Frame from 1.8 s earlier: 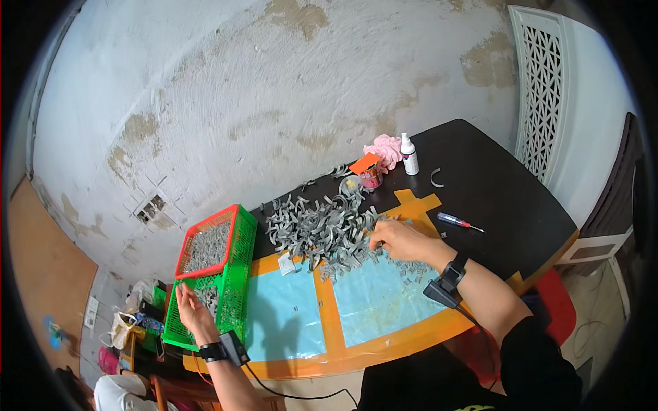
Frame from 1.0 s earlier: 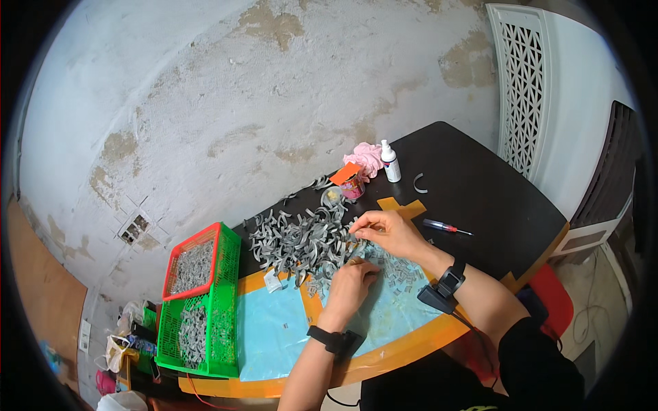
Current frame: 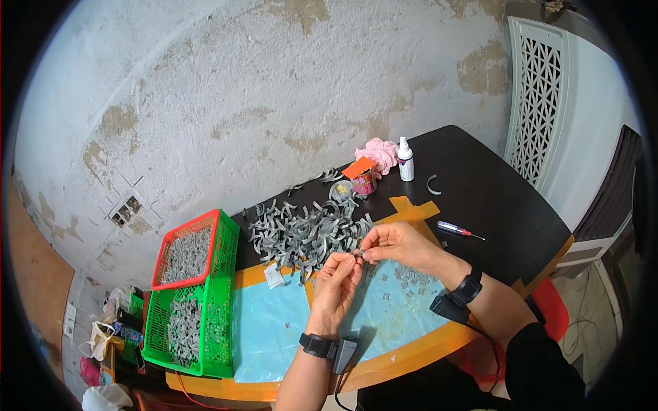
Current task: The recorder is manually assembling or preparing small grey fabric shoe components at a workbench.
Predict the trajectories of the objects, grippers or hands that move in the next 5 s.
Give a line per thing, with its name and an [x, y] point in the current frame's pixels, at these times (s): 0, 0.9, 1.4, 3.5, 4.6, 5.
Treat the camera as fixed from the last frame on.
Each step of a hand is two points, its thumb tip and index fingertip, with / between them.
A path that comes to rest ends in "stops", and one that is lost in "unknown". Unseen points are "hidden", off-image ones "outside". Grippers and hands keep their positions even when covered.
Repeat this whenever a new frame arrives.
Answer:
small grey fabric strip: [359, 254] [358, 253] [362, 256] [371, 268] [374, 271] [376, 269]
tiny metal buckle: [357, 257] [356, 253] [360, 255] [371, 268] [374, 272] [376, 270]
left hand: [349, 257]/[351, 256] [352, 257]/[352, 248] [354, 258]/[355, 249] [366, 268]/[366, 263] [368, 270]/[366, 264] [371, 272]/[367, 266]
right hand: [369, 254]/[365, 251] [370, 253]/[368, 251] [373, 253]/[367, 251] [381, 267]/[372, 254] [388, 268]/[382, 269] [384, 265]/[383, 264]

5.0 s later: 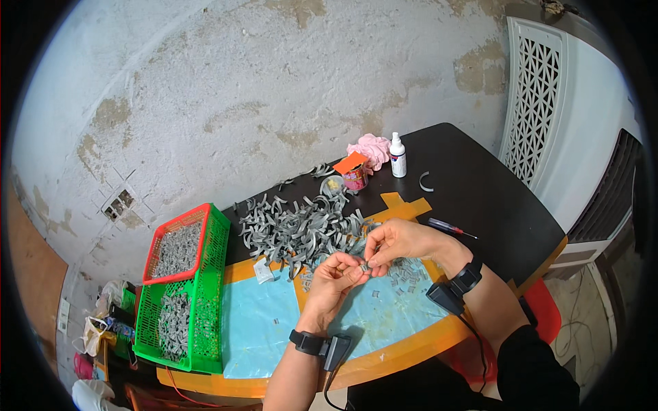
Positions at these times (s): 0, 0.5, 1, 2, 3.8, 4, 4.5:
small grey fabric strip: [365, 266] [366, 268] [364, 265] [355, 259] [353, 259] [357, 251] [357, 257]
left hand: [360, 269]/[356, 263] [361, 270]/[356, 269] [359, 265]/[352, 265] [352, 258]/[348, 254] [355, 264]/[355, 253] [350, 258]/[353, 253] [350, 260]/[351, 255]
right hand: [373, 262]/[372, 261] [374, 266]/[373, 263] [369, 263]/[368, 262] [364, 256]/[361, 255] [363, 266]/[351, 261] [359, 258]/[357, 252] [362, 253]/[359, 249]

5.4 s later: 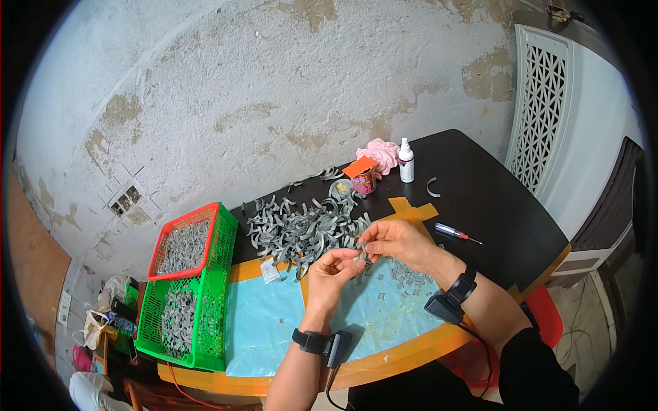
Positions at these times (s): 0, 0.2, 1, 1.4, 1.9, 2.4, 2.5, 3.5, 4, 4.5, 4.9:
left hand: [361, 264]/[360, 256] [362, 263]/[357, 250] [361, 265]/[351, 250] [361, 268]/[349, 250] [360, 265]/[352, 249] [359, 264]/[354, 253] [359, 265]/[354, 253] [365, 273]/[360, 260] [363, 268]/[356, 262] [361, 269]/[358, 270] [355, 260]/[354, 260]
right hand: [369, 247]/[365, 245] [370, 251]/[365, 250] [370, 258]/[367, 250] [368, 259]/[366, 250] [364, 258]/[367, 248] [364, 256]/[365, 245] [364, 257]/[365, 245] [366, 266]/[375, 252] [368, 263]/[378, 247] [365, 266]/[370, 255] [362, 262]/[358, 253]

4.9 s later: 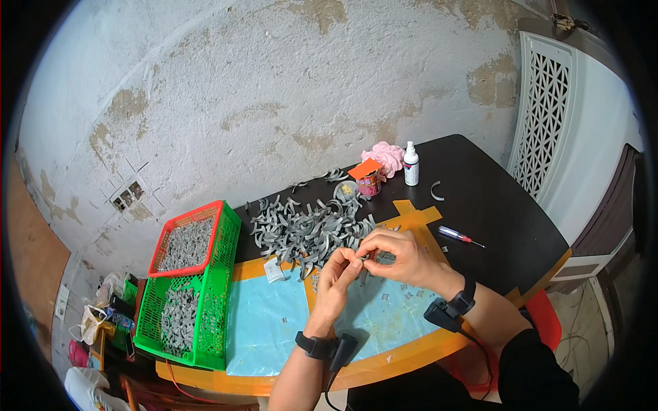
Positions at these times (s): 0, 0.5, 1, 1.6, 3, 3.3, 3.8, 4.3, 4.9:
small grey fabric strip: [363, 258] [359, 252] [360, 259] [365, 261] [364, 257] [365, 254] [276, 243] hidden hidden
tiny metal buckle: [363, 258] [359, 252] [360, 259] hidden [364, 257] [329, 252] [276, 243] hidden hidden
left hand: [361, 260]/[360, 260] [343, 252]/[353, 243] [355, 261]/[355, 254] [363, 265]/[361, 258] [354, 258]/[358, 257] [355, 254]/[360, 250] [273, 245]/[274, 244] [181, 283]/[173, 279] [372, 276]/[367, 270]
right hand: [368, 262]/[364, 253] [372, 252]/[370, 245] [374, 254]/[372, 252] [375, 257]/[373, 252] [372, 258]/[373, 252] [374, 256]/[371, 249] [374, 263]/[366, 257] [367, 278]/[365, 277] [380, 263]/[373, 263]

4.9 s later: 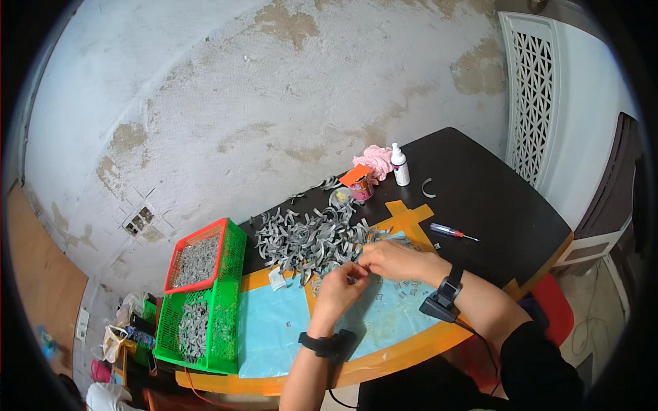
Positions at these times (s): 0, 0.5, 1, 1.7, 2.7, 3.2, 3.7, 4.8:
small grey fabric strip: hidden [361, 236] [354, 249] [352, 255] [355, 261] [355, 262] [356, 261] [365, 266]
tiny metal buckle: hidden [382, 282] [352, 256] [353, 258] [354, 261] [355, 262] [356, 261] [364, 267]
left hand: [367, 278]/[362, 273] [380, 285]/[378, 279] [348, 261]/[350, 254] [350, 264]/[348, 257] unknown
right hand: [373, 265]/[367, 265] [370, 232]/[370, 234] [362, 251]/[359, 250] [360, 253]/[354, 253] [363, 257]/[359, 260] [363, 261]/[359, 259] [362, 261]/[366, 255] [376, 265]/[374, 265]

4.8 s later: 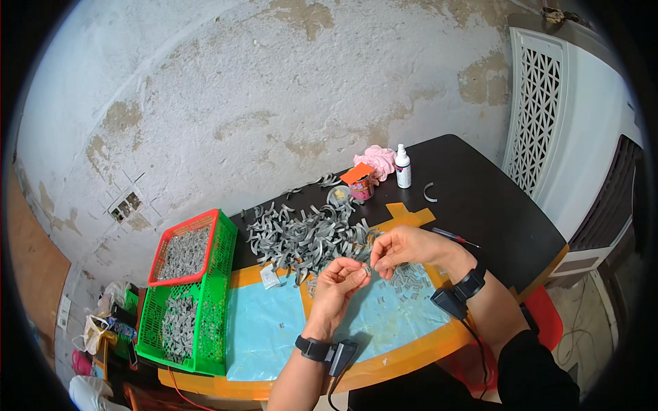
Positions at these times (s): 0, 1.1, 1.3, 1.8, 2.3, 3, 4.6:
small grey fabric strip: [368, 267] [367, 267] [366, 264] [361, 262] [352, 260] stops
tiny metal buckle: [367, 268] [367, 267] [366, 264] [361, 262] [352, 260] stops
left hand: [363, 270]/[359, 265] [362, 267]/[355, 267] [361, 265]/[353, 266] [357, 263]/[348, 264] [352, 262]/[343, 266] [352, 264]/[342, 270] [353, 266]/[347, 260]
right hand: [381, 267]/[377, 267] [371, 266]/[370, 261] [371, 263]/[368, 259] [366, 259]/[365, 256] [362, 260]/[361, 260] [366, 260]/[371, 258] [362, 269]/[357, 262]

